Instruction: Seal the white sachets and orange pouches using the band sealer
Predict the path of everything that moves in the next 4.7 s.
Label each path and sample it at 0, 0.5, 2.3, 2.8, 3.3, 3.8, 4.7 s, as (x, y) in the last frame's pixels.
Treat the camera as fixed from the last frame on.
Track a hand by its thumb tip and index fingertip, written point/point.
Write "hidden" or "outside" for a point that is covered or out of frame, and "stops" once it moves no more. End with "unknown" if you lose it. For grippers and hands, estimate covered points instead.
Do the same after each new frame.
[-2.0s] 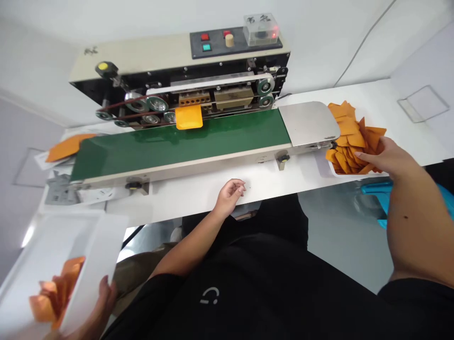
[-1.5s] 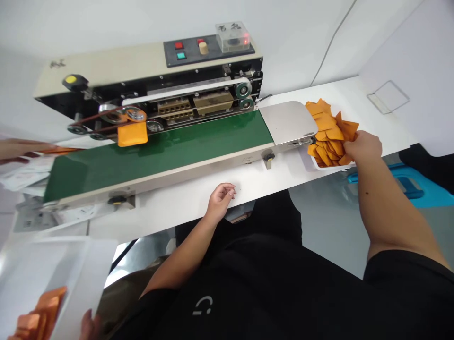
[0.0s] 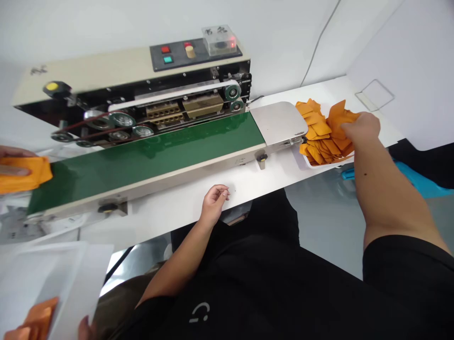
bunch of orange pouches: (342, 125) hidden (365, 97) (259, 210) (252, 232) (249, 230) (233, 212)
orange pouch: hidden hidden hidden hidden hidden (268, 218) (266, 186)
left hand: (226, 191)/(227, 190) (229, 189)/(228, 189) (232, 187)/(231, 188) (242, 198)/(249, 192) unknown

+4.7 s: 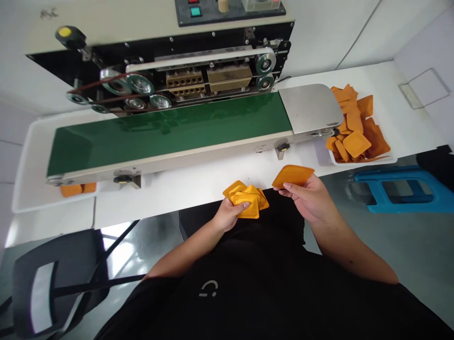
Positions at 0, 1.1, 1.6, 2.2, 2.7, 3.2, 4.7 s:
bunch of orange pouches: (245, 199) (242, 196) (240, 196) (237, 186) (243, 181) (243, 179) (236, 178)
orange pouch: (292, 177) (290, 82) (272, 81) (235, 89) stops
left hand: (249, 204)/(248, 193) (244, 200)/(246, 190) (242, 200)/(244, 189) (241, 189)/(241, 180) (248, 185)/(247, 175) (247, 185)/(247, 178) (238, 180)/(240, 175)
right hand: (282, 182)/(284, 174) (297, 88)/(299, 81) (277, 83)/(283, 79) (256, 191)/(258, 171) (256, 189)/(260, 174) (254, 191)/(260, 194) (295, 95)/(294, 81)

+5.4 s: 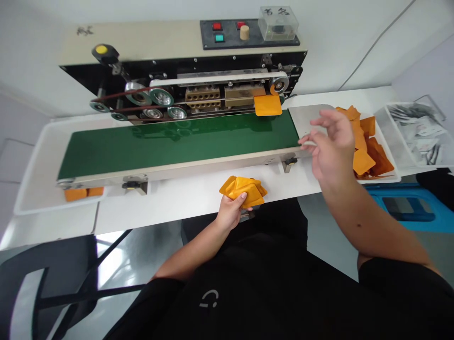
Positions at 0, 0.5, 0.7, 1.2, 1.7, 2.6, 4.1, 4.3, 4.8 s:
bunch of orange pouches: (243, 190) (252, 196) (253, 199) (250, 197) (243, 194) (243, 191) (249, 194) (242, 192) (246, 183)
orange pouch: hidden hidden hidden hidden (275, 193) (305, 107) (229, 111) stops
orange pouch: hidden hidden hidden hidden hidden hidden (261, 192) (265, 187) (289, 166)
left hand: (245, 193)/(246, 188) (260, 201)/(257, 194) (261, 205)/(257, 196) (256, 202)/(254, 195) (251, 198)/(248, 190) (247, 193)/(244, 188) (257, 200)/(253, 190) (250, 196)/(249, 190) (250, 188)/(249, 184)
right hand: (310, 132)/(320, 117) (263, 207)/(267, 192) (264, 206)/(265, 195) (262, 204)/(263, 196) (275, 194)/(280, 187) (304, 116)/(303, 101) (265, 194)/(260, 185) (268, 187)/(271, 182) (290, 172)/(294, 161)

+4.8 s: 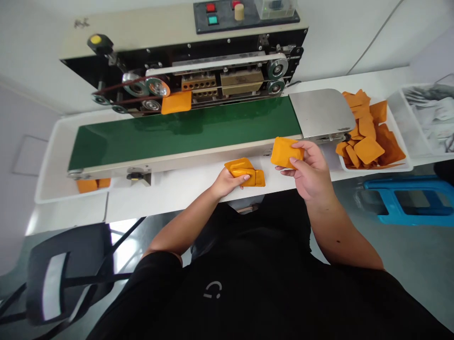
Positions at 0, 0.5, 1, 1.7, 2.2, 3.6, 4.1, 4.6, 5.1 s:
orange pouch: (287, 153) (314, 102) (294, 83) (251, 93) (251, 93) (251, 93) (251, 93) (251, 93) hidden
orange pouch: hidden hidden hidden hidden (256, 171) (287, 80) (72, 115) stops
right hand: (289, 160)/(293, 149) (317, 108)/(336, 83) (297, 86)/(304, 84) (265, 165)/(267, 156) (254, 178)/(258, 178) (298, 90)/(300, 80) (279, 159)/(279, 153) (256, 173)/(257, 177) (264, 165)/(262, 168)

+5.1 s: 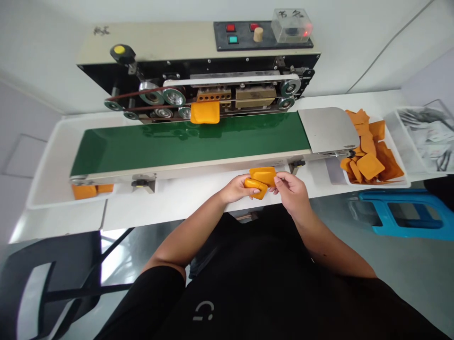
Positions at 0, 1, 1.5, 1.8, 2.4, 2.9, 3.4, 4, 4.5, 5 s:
orange pouch: (263, 176) (300, 97) (113, 116) (113, 116) (113, 116) (113, 116) (113, 116) (113, 116) (113, 116) hidden
orange pouch: hidden (257, 188) (257, 187) (257, 182) (260, 179) (318, 132) (311, 106) (286, 106) stops
right hand: (274, 178)/(271, 180) (312, 107)/(314, 96) (318, 124)/(321, 110) (271, 189)/(269, 183) (266, 187)/(269, 193) (321, 142)/(322, 141) (317, 117)/(315, 112) (319, 109)/(319, 100) (406, 141)/(410, 134) unknown

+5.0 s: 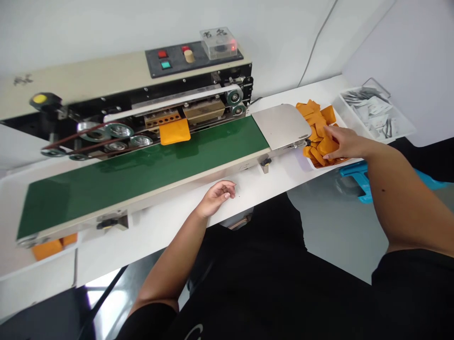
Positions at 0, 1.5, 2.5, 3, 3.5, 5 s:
bunch of orange pouches: hidden (345, 134) hidden hidden (356, 141) (239, 191)
left hand: (228, 195)/(233, 187) (230, 194)/(232, 185) (231, 195)/(233, 188) (231, 194)/(233, 188) (230, 194)/(232, 187) (239, 195)/(239, 189)

